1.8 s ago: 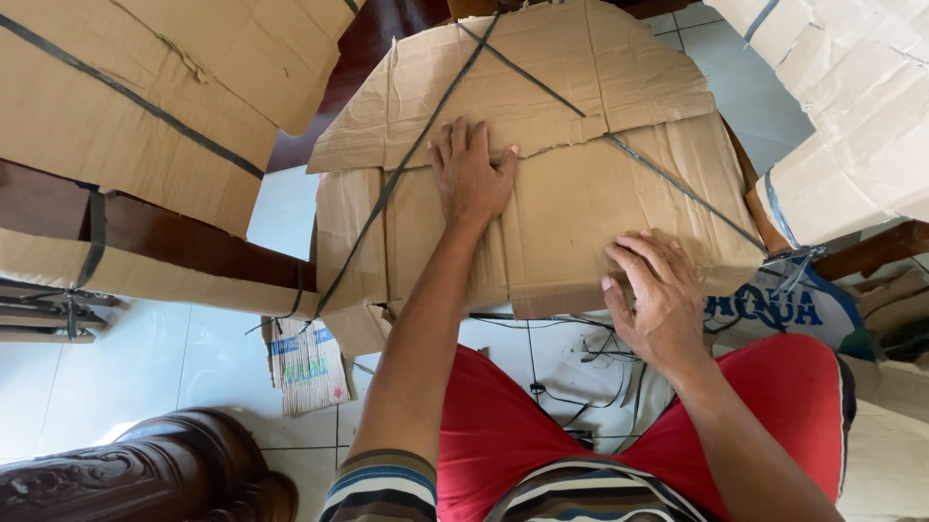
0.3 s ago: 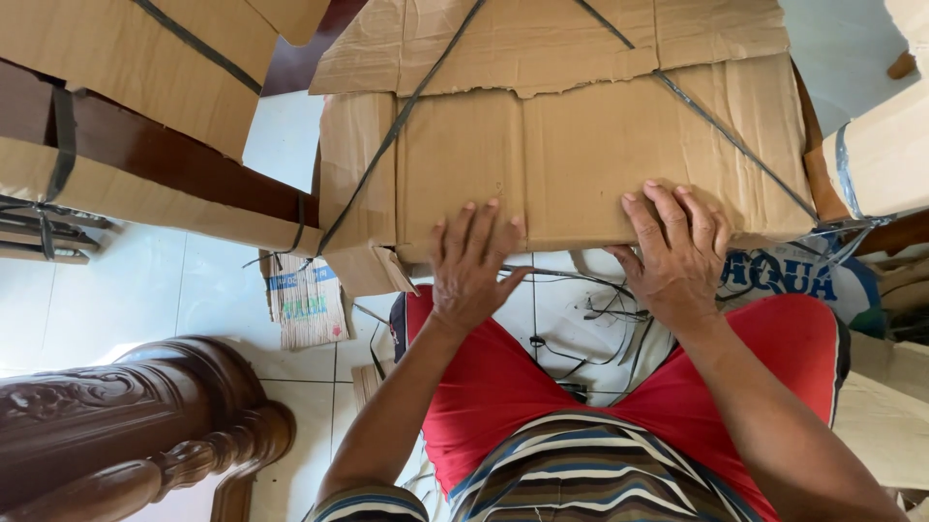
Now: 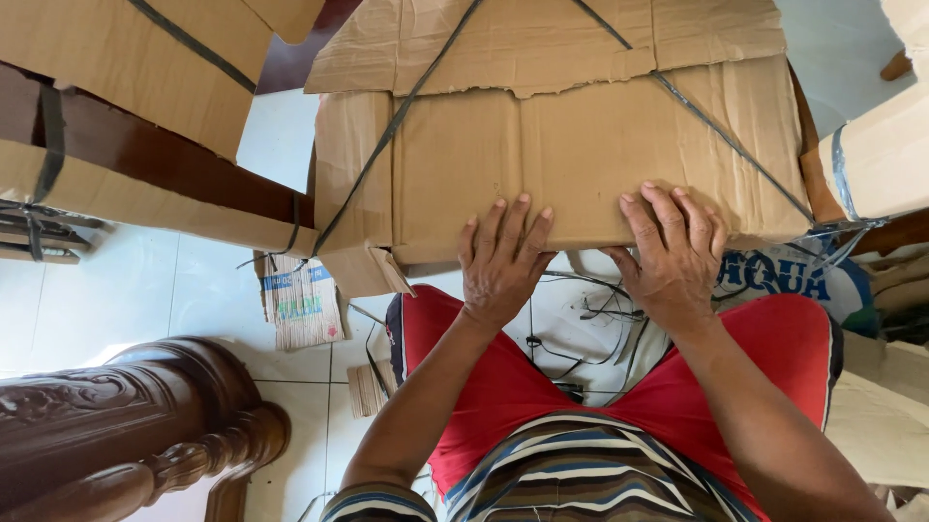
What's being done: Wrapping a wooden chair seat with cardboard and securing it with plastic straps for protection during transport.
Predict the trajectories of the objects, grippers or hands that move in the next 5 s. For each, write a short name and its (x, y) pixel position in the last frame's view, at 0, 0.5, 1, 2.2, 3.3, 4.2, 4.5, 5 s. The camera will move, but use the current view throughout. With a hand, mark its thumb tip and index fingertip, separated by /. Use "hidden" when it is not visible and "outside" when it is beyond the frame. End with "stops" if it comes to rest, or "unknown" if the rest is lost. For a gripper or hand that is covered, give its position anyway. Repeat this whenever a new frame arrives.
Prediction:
left hand: (559, 246)/(551, 209) (560, 247)/(547, 214) (548, 237)/(544, 219) (535, 247)/(528, 218) (539, 248)/(532, 221) stops
right hand: (604, 245)/(626, 197) (603, 244)/(626, 196) (601, 244)/(627, 198) (605, 243)/(628, 197) (602, 243)/(628, 199) (600, 246)/(624, 199) (598, 246)/(625, 200) (609, 273)/(628, 240)

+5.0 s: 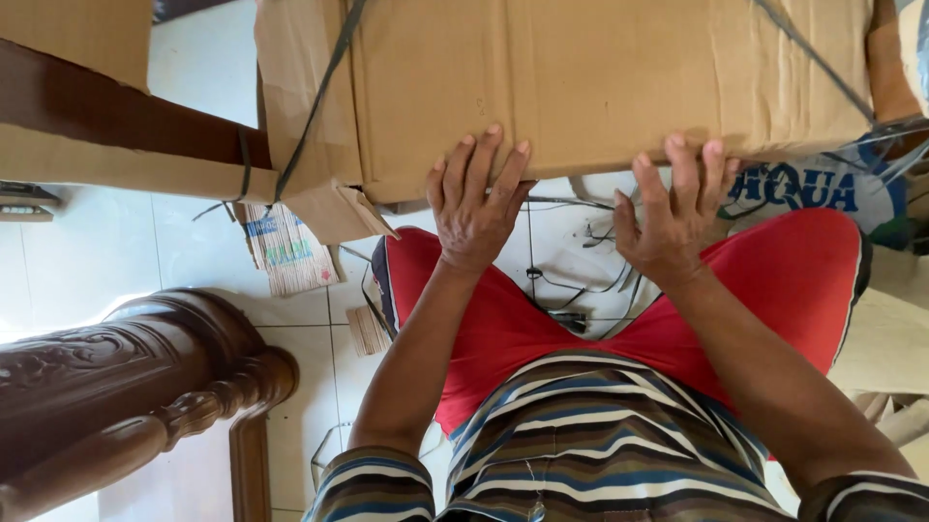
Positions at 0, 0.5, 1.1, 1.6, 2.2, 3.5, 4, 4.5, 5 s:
long black plastic strap: (575, 202) (587, 202) (584, 201) (562, 266) (548, 255) (562, 259) (554, 223) (544, 204) (541, 195)
left hand: (535, 175)/(526, 143) (534, 175)/(524, 140) (500, 226)/(497, 206) (557, 248)/(555, 252) (516, 261)/(518, 250) (435, 269)/(440, 267) (327, 297)/(340, 290) (286, 282)/(293, 279) (315, 269)/(322, 264)
right hand: (615, 196)/(638, 156) (620, 218)/(625, 186) (608, 228)/(606, 228) (581, 280)/(562, 267) (575, 258)/(567, 256) (681, 215)/(678, 218) (759, 118)/(745, 132) (803, 98)/(763, 108) (797, 103)/(756, 88)

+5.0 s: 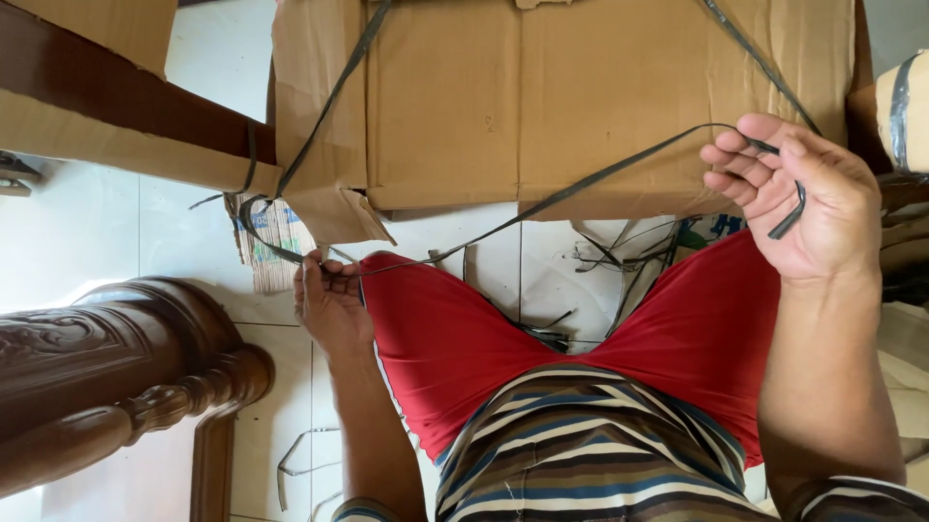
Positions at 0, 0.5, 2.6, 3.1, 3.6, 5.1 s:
long black plastic strap: (537, 209) (555, 250) (523, 216) stops
knotted black plastic strap: hidden hidden (366, 323) (320, 307) (308, 290) (478, 277)
left hand: (309, 261)/(317, 257) (379, 262)/(386, 258) (384, 374)/(361, 370) (329, 337)/(334, 337) (304, 332)/(302, 332) (468, 285)/(469, 277)
right hand: (782, 142)/(746, 124) (743, 136)/(739, 119) unknown

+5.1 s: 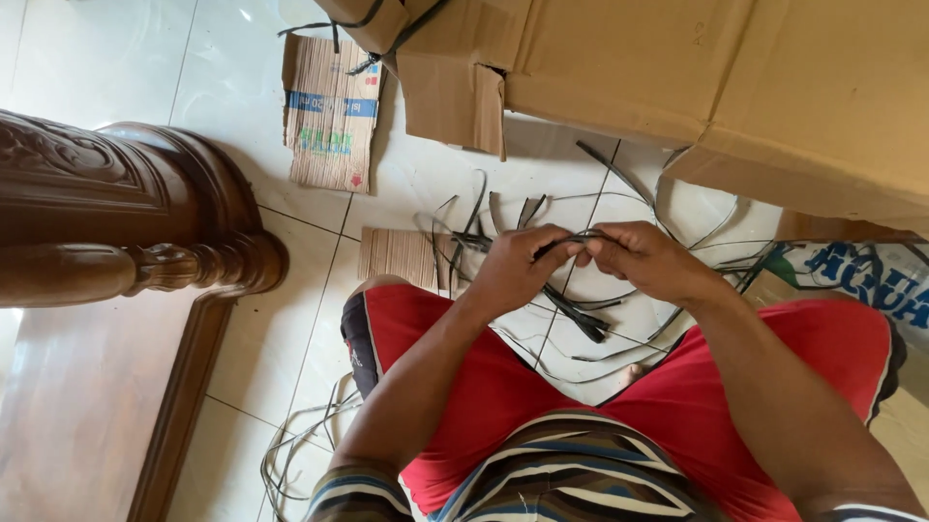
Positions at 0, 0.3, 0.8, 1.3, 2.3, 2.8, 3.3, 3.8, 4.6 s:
knotted black plastic strap: (576, 238) (575, 207) (580, 221) (605, 215) (575, 217) (578, 211) (568, 204) (572, 219) (563, 215)
left hand: (570, 243)/(574, 235) (537, 217)/(553, 227) (561, 232)/(569, 239) (501, 192)/(474, 172) (564, 211)/(563, 217) (572, 208)/(576, 229) (569, 203)/(575, 213) (579, 222)/(572, 231) (568, 221)/(566, 226)
right hand: (589, 237)/(588, 264) (621, 207)/(607, 212) (600, 211)/(592, 204) (626, 200)/(624, 200) (591, 220)/(586, 227) (582, 226)/(577, 230) (583, 221)/(578, 228) (581, 216)/(575, 223) (575, 220)/(571, 214)

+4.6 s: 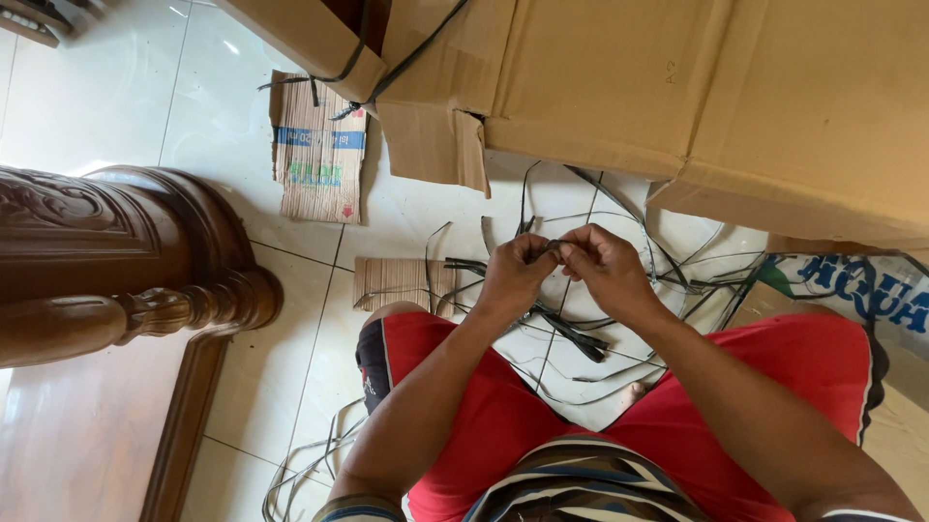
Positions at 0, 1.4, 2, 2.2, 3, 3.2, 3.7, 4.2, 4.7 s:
knotted black plastic strap: (555, 245) (567, 244) (570, 240) (567, 238) (570, 236) (571, 238) (573, 234) (575, 238) (575, 241)
left hand: (560, 252)/(558, 257) (569, 248)/(569, 252) (566, 238)/(576, 240) (560, 235)/(572, 241) (563, 232)/(573, 245) (566, 233)/(575, 246) (571, 241)/(575, 241) (575, 245)/(578, 248) (574, 245)/(580, 251)
right hand: (567, 250)/(563, 244) (576, 255)/(570, 238) (575, 250)/(573, 233) (572, 248)/(570, 233) (572, 246)/(575, 236) (574, 245)/(574, 236) (588, 232)/(585, 232) stops

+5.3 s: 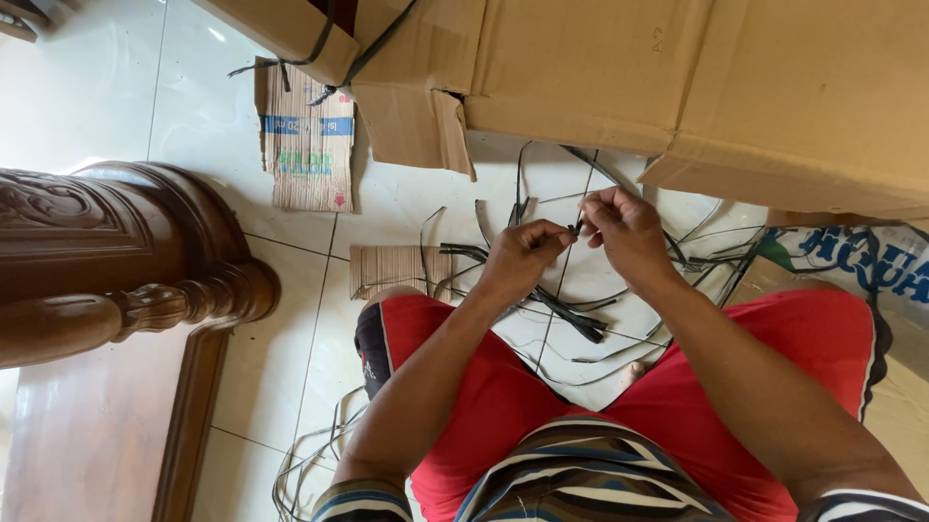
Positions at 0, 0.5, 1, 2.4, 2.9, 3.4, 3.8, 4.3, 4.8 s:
knotted black plastic strap: (575, 229) (556, 228) (562, 222) (536, 230) (542, 232) (554, 224) stops
left hand: (564, 236)/(575, 238) (558, 233)/(569, 238) (538, 225)/(550, 228) (542, 217)/(531, 228) (549, 217)/(533, 226) (552, 218)/(555, 216) (554, 222)/(561, 220) (550, 220)/(551, 221) (548, 220)/(552, 218)
right hand: (594, 202)/(585, 207) (563, 230)/(558, 227) (590, 210)/(587, 220) (549, 247)/(548, 244) (553, 245)/(551, 248) (561, 232)/(556, 238) (557, 237)/(549, 244) (560, 237)/(556, 232) (570, 229)/(559, 238)

